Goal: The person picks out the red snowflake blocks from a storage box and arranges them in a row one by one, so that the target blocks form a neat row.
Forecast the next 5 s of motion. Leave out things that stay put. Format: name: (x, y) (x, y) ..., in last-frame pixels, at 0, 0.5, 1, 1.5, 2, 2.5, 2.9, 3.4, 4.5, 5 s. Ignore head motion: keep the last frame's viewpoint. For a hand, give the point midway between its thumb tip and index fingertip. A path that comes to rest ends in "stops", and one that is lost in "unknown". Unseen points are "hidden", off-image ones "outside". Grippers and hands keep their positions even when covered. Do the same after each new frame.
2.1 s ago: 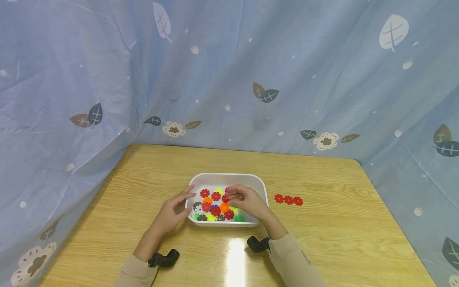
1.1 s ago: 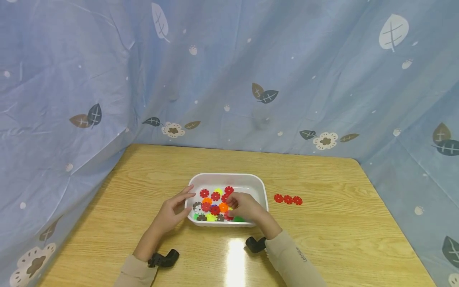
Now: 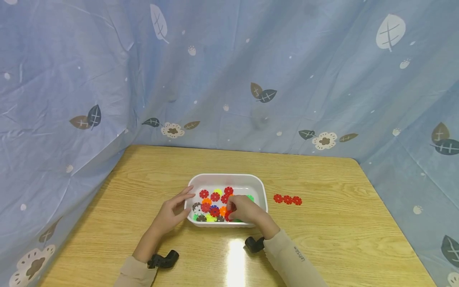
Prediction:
red snowflake block: (229, 215) (227, 213) (225, 205) (232, 202) (251, 194) (278, 191) (292, 193) (303, 196) (307, 202) (306, 201)
right hand: (229, 217) (227, 214) (226, 206) (233, 201) (252, 193) (280, 190) (296, 192) (306, 195) (312, 199) (312, 199)

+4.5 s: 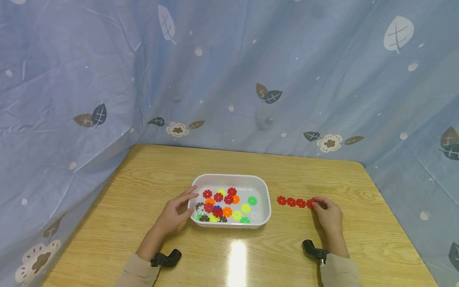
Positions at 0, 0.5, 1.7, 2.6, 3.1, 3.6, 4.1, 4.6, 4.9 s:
right hand: (316, 201) (316, 202) (307, 195) (269, 193) (253, 194) (233, 194) (219, 197) (215, 203) (215, 207)

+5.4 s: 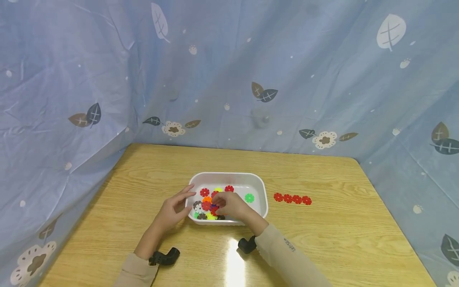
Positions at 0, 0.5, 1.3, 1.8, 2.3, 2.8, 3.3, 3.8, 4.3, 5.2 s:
red snowflake block: (214, 209) (214, 209) (214, 210) (214, 211) (212, 205) (215, 200) (229, 197) (241, 194) (251, 190) (282, 189)
right hand: (214, 210) (213, 211) (215, 213) (214, 213) (213, 205) (216, 202) (231, 197) (242, 193) (253, 190) (286, 188)

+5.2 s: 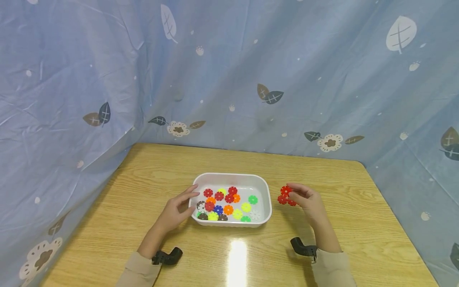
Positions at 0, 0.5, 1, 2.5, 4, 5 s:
red snowflake block: (286, 191) (307, 196) (318, 200) (321, 204) stops
right hand: (290, 191) (310, 195) (321, 198) (329, 204) (270, 185) (235, 181)

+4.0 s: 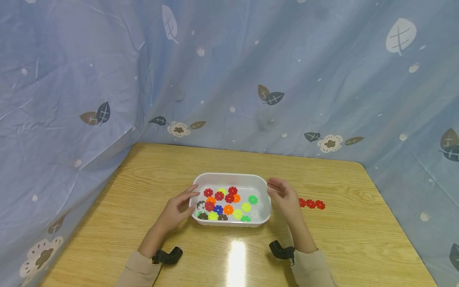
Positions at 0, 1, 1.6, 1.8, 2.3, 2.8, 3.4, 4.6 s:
right hand: (270, 185) (235, 182) (233, 183) (234, 184) (236, 188) (233, 190) (235, 192) (238, 181)

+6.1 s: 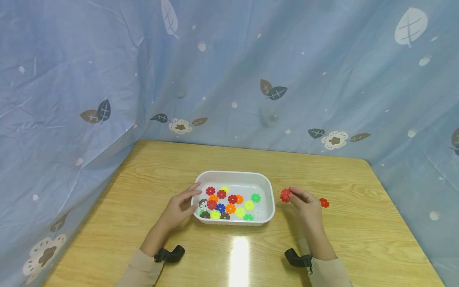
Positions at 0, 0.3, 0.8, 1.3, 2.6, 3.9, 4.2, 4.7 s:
red snowflake block: (286, 195) (289, 199) (287, 206) stops
right hand: (291, 192) (293, 198) (291, 204) (292, 206) (293, 199) (240, 186) (231, 188) (231, 192)

